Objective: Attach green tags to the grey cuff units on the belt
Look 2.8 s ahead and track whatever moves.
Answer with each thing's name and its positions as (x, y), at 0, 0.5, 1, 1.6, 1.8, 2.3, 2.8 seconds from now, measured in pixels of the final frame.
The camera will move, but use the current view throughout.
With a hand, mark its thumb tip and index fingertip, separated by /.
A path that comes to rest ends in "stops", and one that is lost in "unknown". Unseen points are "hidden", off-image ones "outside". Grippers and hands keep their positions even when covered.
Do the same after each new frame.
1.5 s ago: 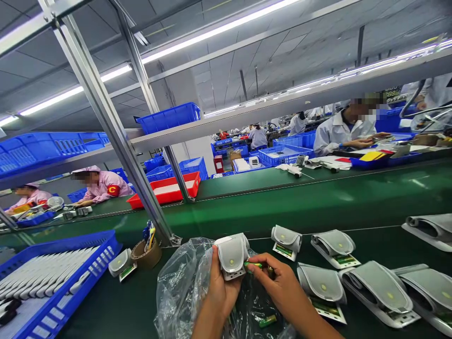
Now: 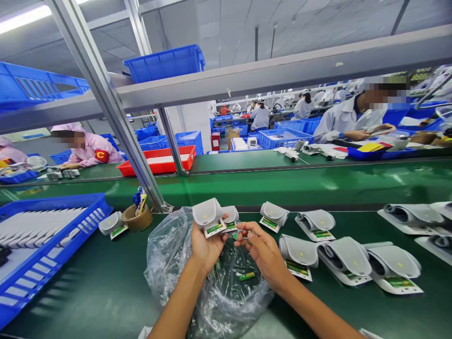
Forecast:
grey cuff unit: (209, 217) (224, 218) (229, 221) (232, 223) (230, 221) (218, 215) (233, 219)
small green battery: (244, 233) (240, 227) (237, 230) (235, 233) (234, 234) (223, 227) hidden
left hand: (205, 215)/(219, 207) (214, 215)/(225, 210) (229, 226)/(221, 208) (231, 241)/(229, 213) (227, 233)/(233, 214) (216, 224)/(224, 213) (242, 232)/(231, 211)
right hand: (248, 230)/(237, 229) (242, 230)/(244, 230) (237, 239)/(239, 239) (241, 230)/(244, 235) (253, 219)/(255, 224) (244, 243)/(236, 241) (245, 233)/(241, 230)

